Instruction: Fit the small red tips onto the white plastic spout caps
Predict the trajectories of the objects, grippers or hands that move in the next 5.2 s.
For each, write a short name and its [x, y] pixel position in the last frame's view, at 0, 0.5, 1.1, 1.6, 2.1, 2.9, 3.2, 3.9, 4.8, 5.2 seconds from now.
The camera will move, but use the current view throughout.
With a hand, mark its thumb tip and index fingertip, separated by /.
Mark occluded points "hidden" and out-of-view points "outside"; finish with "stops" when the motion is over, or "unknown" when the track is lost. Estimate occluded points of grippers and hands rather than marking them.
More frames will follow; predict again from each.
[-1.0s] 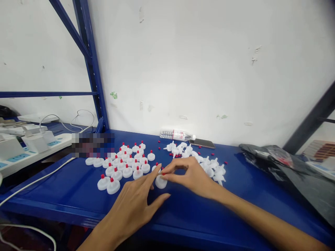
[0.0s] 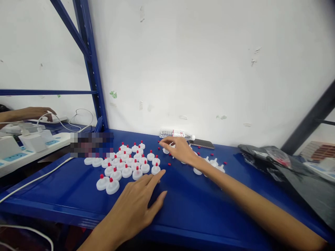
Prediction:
white spout cap: [166, 150] [170, 147] [157, 182] [156, 181] [155, 180] [155, 177] [164, 152] [154, 151] stops
small red tip: [170, 165] [170, 165] hidden hidden [155, 168] [157, 169] [164, 145] [154, 146] stops
left hand: [161, 192]/[165, 171] [159, 190]/[165, 169] [156, 185]/[163, 169] [159, 183]/[160, 175] [159, 184]/[157, 182] [157, 181]/[153, 164] [156, 180]/[156, 165] [154, 182]/[158, 167] [160, 183]/[160, 169] [157, 182]/[160, 171]
right hand: [161, 145]/[159, 145] [166, 149]/[164, 142] [165, 165]/[159, 164] [170, 164]/[170, 166] [158, 170]/[153, 171] [156, 177]/[153, 172] [164, 150]/[162, 148] [158, 144]/[157, 141] [160, 175]/[148, 167] [161, 145]/[161, 145]

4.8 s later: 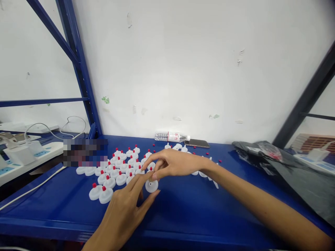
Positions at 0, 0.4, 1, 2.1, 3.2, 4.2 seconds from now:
white spout cap: [152, 185] [150, 185] [150, 183] [144, 191] [147, 187] [147, 187]
white spout cap: hidden hidden hidden hidden [163, 159] [154, 188]
left hand: [155, 187]/[154, 173] [152, 187]/[155, 175] [151, 187]/[149, 164] [146, 192]/[154, 186] [154, 194]/[155, 176] [156, 192]/[161, 176]
right hand: [153, 179]/[142, 172] [156, 148]/[156, 148] [155, 151]/[151, 151] [145, 186]/[140, 185] [162, 158]/[159, 153] [165, 168]/[165, 169]

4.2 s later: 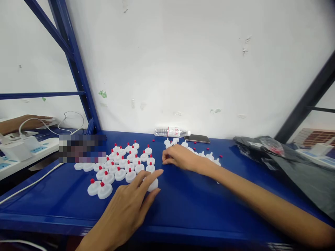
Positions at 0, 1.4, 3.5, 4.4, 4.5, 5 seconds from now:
white spout cap: [152, 184] [155, 179] stops
white spout cap: hidden hidden hidden [184, 215] [185, 210] [177, 198]
left hand: [155, 188]/[160, 172] [150, 190]/[158, 185] [155, 195]/[160, 187] [181, 218]/[184, 188] [184, 213]/[188, 188] [175, 199]/[187, 182]
right hand: [164, 163]/[165, 164] [153, 181]/[152, 177] [200, 154]/[185, 134] [189, 199]/[183, 200] [186, 201]/[176, 202] [219, 151]/[219, 151]

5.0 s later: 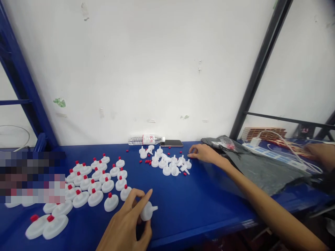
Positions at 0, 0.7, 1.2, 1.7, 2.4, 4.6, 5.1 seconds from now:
white spout cap: [148, 211] [150, 211] [150, 210] [151, 210] [147, 212] [98, 216] [98, 216]
small red tip: hidden hidden [194, 146] [158, 198] [146, 204] [96, 208] [96, 208]
left hand: [146, 213]/[158, 191] [150, 216]/[156, 203] [151, 216]/[156, 202] [151, 219]/[156, 200] [151, 217]/[153, 189] unknown
right hand: [190, 154]/[190, 154] [196, 157]/[195, 158] [194, 148]/[194, 149] [163, 198]/[158, 203] [150, 205]/[145, 209] [174, 200]/[172, 196] [186, 185]/[187, 189]

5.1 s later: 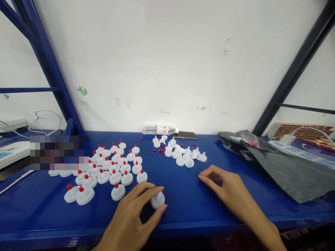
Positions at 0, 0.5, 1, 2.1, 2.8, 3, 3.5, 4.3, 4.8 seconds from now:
white spout cap: [158, 199] [161, 204] [159, 204] [140, 185] [128, 188] stops
white spout cap: [189, 162] [189, 162] [189, 162] [189, 162] [186, 169] [173, 185] [162, 192] [161, 197] [158, 192]
small red tip: [199, 175] [165, 187] [161, 197] [141, 180] [131, 180] stops
left hand: [161, 202]/[165, 188] [162, 211]/[164, 186] [162, 209]/[164, 182] [154, 204]/[156, 191] [154, 210]/[163, 199] [160, 212]/[165, 187] [159, 209]/[167, 196] [158, 206]/[170, 195] [151, 203]/[168, 192]
right hand: [201, 176]/[202, 180] [171, 190]/[165, 192] [163, 200]/[156, 200] [191, 166]/[187, 159] [191, 172]/[186, 168] [180, 189]/[172, 185] [170, 161]/[165, 160] [159, 152]/[161, 154] [164, 177]/[164, 181]

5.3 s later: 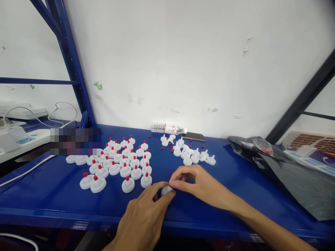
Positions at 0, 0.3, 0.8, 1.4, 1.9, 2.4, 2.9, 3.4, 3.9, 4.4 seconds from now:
white spout cap: [167, 191] [167, 193] [168, 192] [154, 183] stops
white spout cap: [187, 161] [187, 161] [187, 161] [187, 161] [178, 185] [173, 202] [173, 201] [167, 169] [157, 162] [157, 162]
white spout cap: hidden hidden hidden hidden hidden hidden hidden hidden [184, 155] [165, 202]
small red tip: [170, 184] [168, 186] hidden hidden [154, 177] stops
small red tip: hidden hidden hidden hidden hidden [178, 185] [178, 192] [167, 162] [157, 156] [157, 156]
left hand: [161, 199]/[175, 192] [161, 200]/[170, 194] [164, 199]/[173, 180] [153, 182]/[157, 172] [170, 205]/[170, 185] [173, 207]/[176, 194] [177, 206]/[174, 190] [172, 204]/[175, 185] [169, 203]/[174, 186] [171, 202]/[171, 179]
right hand: [170, 183]/[169, 188] [168, 186]/[167, 189] [174, 176]/[170, 175] [188, 159]/[189, 161] [178, 183]/[176, 184] [177, 186]/[177, 188] [174, 194]/[174, 193] [164, 168]/[165, 167] [175, 146]/[178, 147] [172, 199]/[169, 195]

